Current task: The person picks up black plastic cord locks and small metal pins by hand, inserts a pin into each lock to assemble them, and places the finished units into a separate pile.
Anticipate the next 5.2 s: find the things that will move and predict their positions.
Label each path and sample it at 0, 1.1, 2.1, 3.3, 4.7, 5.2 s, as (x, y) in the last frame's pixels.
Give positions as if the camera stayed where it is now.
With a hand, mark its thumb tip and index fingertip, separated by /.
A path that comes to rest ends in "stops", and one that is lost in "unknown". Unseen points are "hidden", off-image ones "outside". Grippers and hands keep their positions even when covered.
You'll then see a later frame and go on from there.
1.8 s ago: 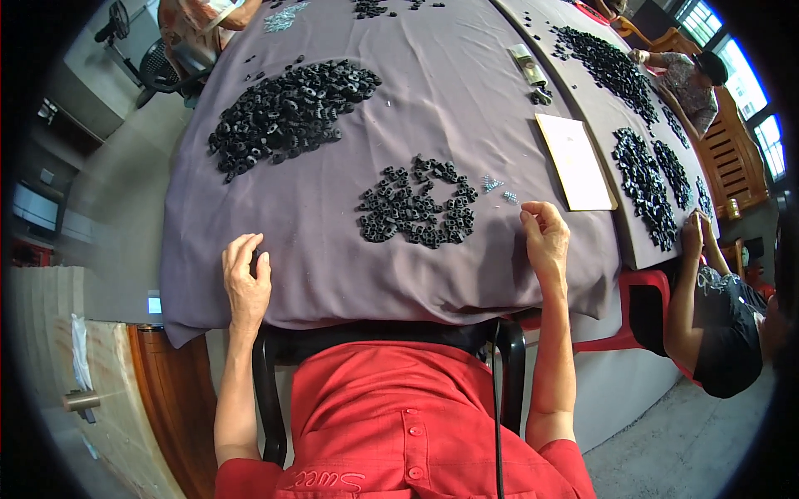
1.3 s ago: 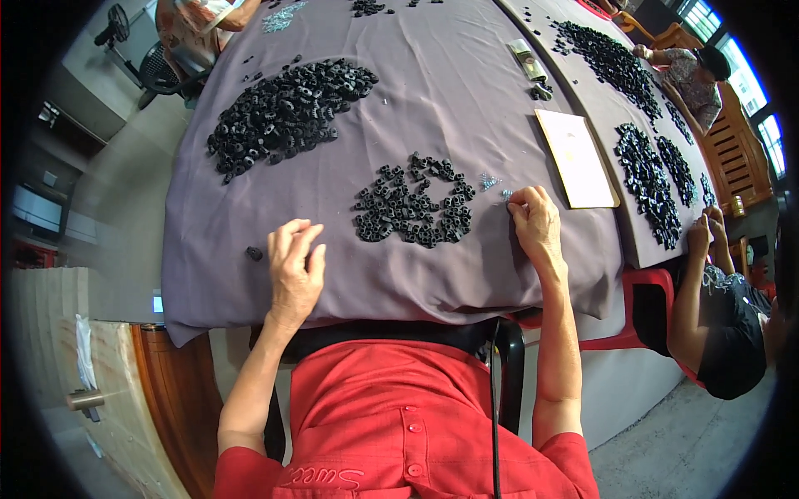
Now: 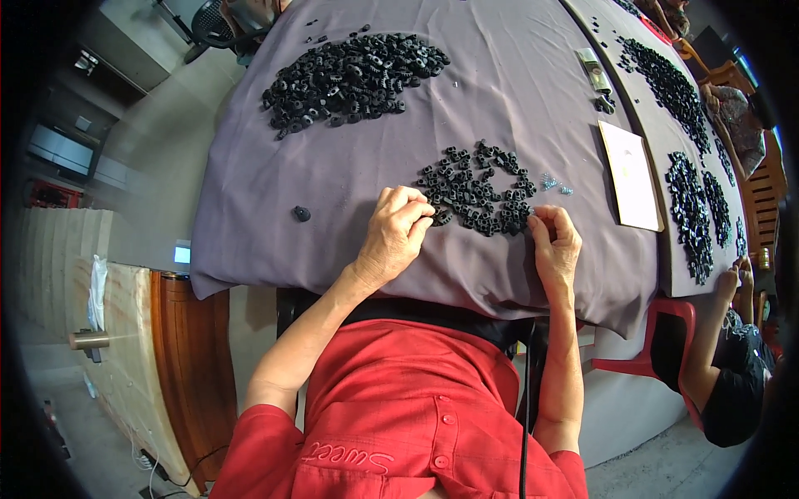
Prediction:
left hand: (428, 218)/(430, 211) (440, 228)/(449, 209) (446, 229)/(449, 223) (438, 209)/(438, 203) (434, 238)/(432, 230) (431, 237)/(431, 234)
right hand: (533, 219)/(536, 213) (533, 220)/(537, 215) (531, 222)/(536, 218) (530, 223)/(534, 218) (447, 256)/(452, 250) (444, 255)/(450, 252)

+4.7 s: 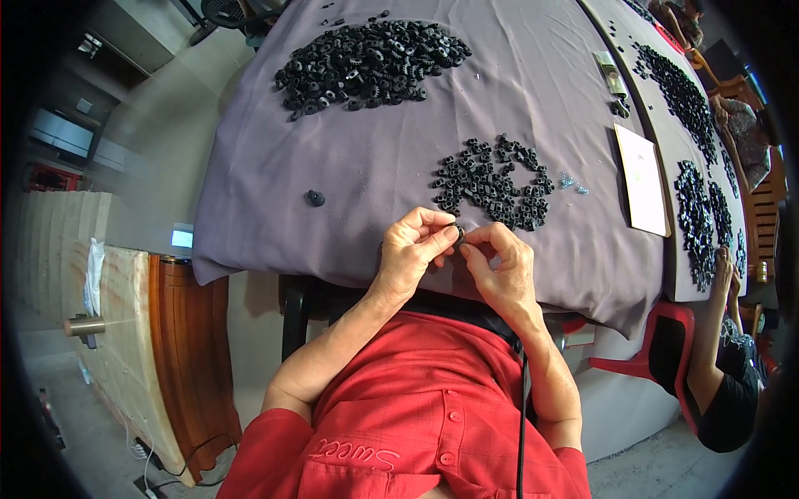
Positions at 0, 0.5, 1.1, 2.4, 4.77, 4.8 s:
black plastic cord lock: (457, 235) (457, 235) (432, 211) (466, 218) (461, 234) (463, 235)
left hand: (453, 229)/(450, 221) (449, 228)/(449, 225) (423, 205)/(424, 199) (455, 216)/(457, 207) (458, 229)/(458, 207) (456, 227)/(455, 206)
right hand: (465, 248)/(470, 243) (462, 247)/(469, 244) (460, 225)/(472, 218) (478, 223)/(476, 216) (452, 249)/(459, 226) (450, 250)/(458, 224)

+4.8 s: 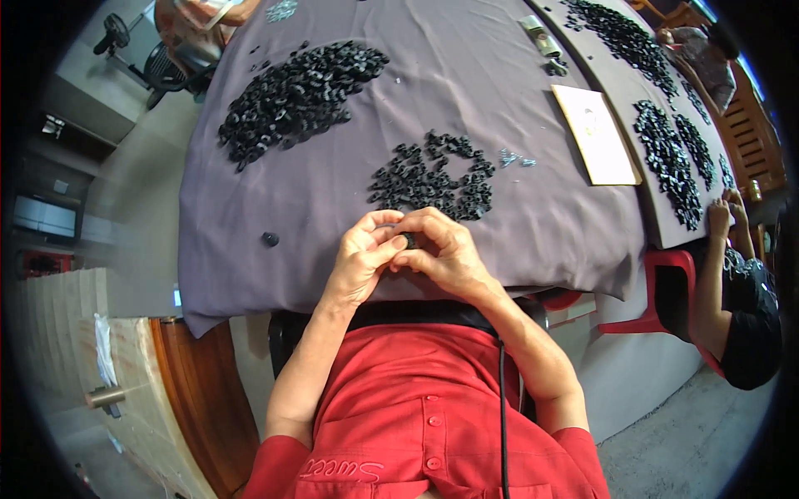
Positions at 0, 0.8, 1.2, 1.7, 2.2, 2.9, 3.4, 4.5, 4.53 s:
left hand: (401, 235)/(398, 215) (297, 234)/(296, 225) (286, 232)/(286, 223) (275, 235)/(277, 220) (273, 235)/(277, 223) (276, 235)/(283, 222) (272, 240)/(278, 221) (274, 240)/(281, 218) (280, 238)/(286, 217)
right hand: (399, 259)/(401, 232) (515, 179)/(512, 162) (510, 178)/(514, 166) (509, 180)/(514, 167) (507, 180)/(511, 170) (513, 179)/(509, 169) (514, 179)/(517, 172) (525, 184)/(518, 177) (523, 183)/(515, 177)

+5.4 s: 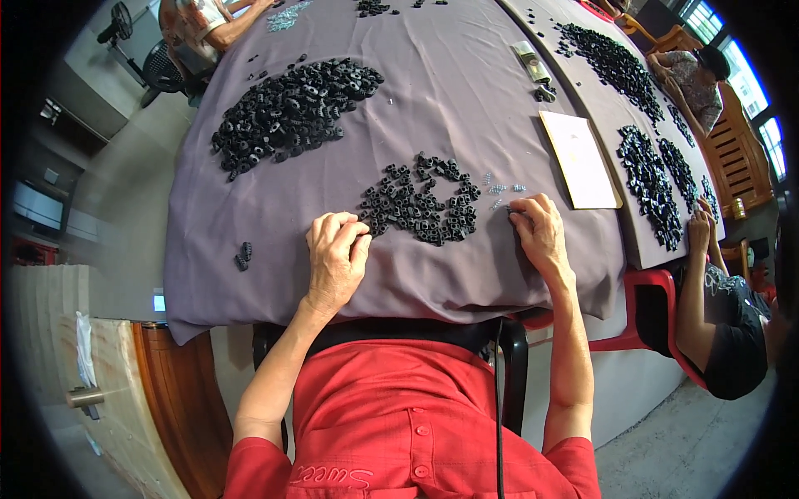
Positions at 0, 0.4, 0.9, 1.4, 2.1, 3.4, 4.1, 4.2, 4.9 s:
black plastic cord lock: hidden hidden hidden hidden hidden hidden (398, 261) (400, 263) (379, 263)
right hand: (516, 216)/(517, 205) (503, 211)/(498, 201) (494, 207)/(496, 201) (479, 214)/(483, 209) (451, 229)/(449, 224) (429, 253)/(427, 248) (418, 260)/(417, 253) (417, 265)/(417, 258) (386, 267)/(395, 254)

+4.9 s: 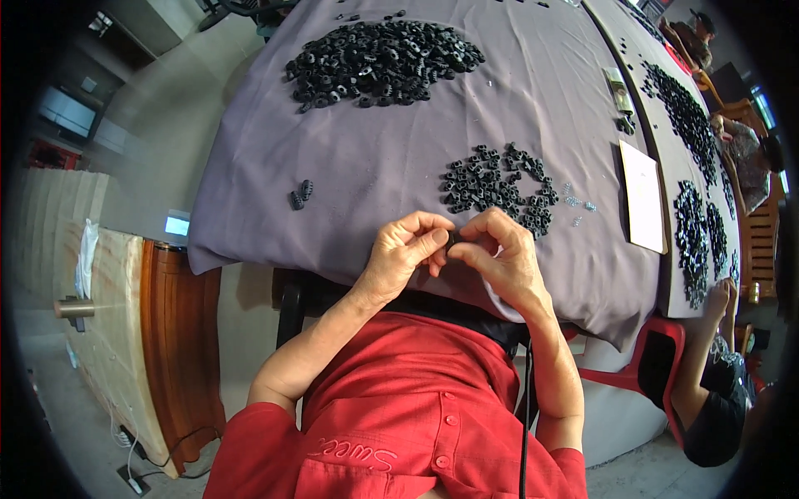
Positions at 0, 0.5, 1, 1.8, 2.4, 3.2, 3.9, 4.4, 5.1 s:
black plastic cord lock: (453, 238) (432, 219) (469, 225) (477, 233) (472, 239) (469, 250) (466, 246) (404, 222) (325, 193)
left hand: (442, 229)/(450, 227) (424, 212)/(430, 212) (459, 219)/(466, 213) (469, 228)/(473, 222) (471, 234)/(473, 228) (473, 236)/(474, 217) (468, 236)/(471, 222) (361, 196)/(362, 189) (431, 193)/(430, 188)
right hand: (460, 244)/(472, 234) (466, 213)/(458, 204) (488, 230)/(484, 217) (486, 238)/(487, 236) (476, 247)/(480, 246) (460, 265)/(467, 232) (459, 260)/(469, 225) (582, 228)/(580, 218) (567, 215)/(567, 213)

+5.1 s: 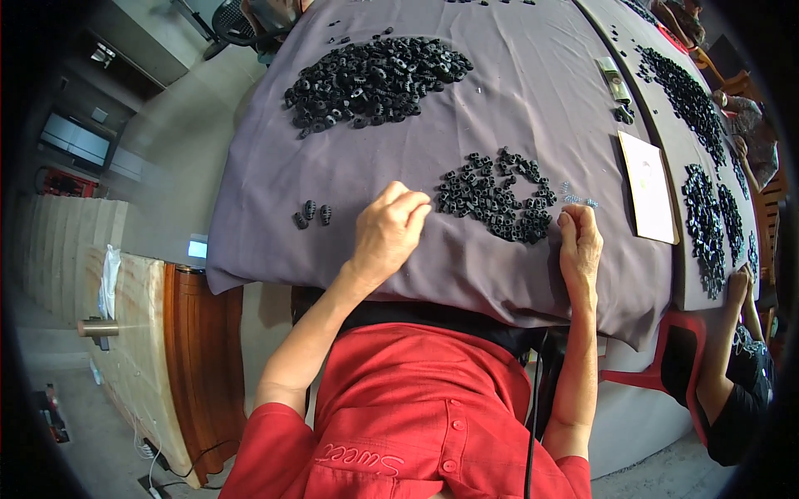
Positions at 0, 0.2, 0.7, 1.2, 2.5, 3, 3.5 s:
black plastic cord lock: hidden hidden hidden hidden (460, 251) (435, 225) (437, 228)
left hand: (426, 207)/(424, 202) (453, 212)/(452, 205) (413, 115)/(404, 105) (430, 156)/(429, 146) (447, 246)/(452, 241) (422, 221)/(427, 216) (427, 223)/(430, 218)
right hand: (566, 215)/(567, 212) (566, 218)/(568, 217) (559, 222)/(563, 219) (564, 221)/(565, 217) (459, 264)/(469, 254) (449, 212)/(451, 203) (485, 206)/(482, 193)

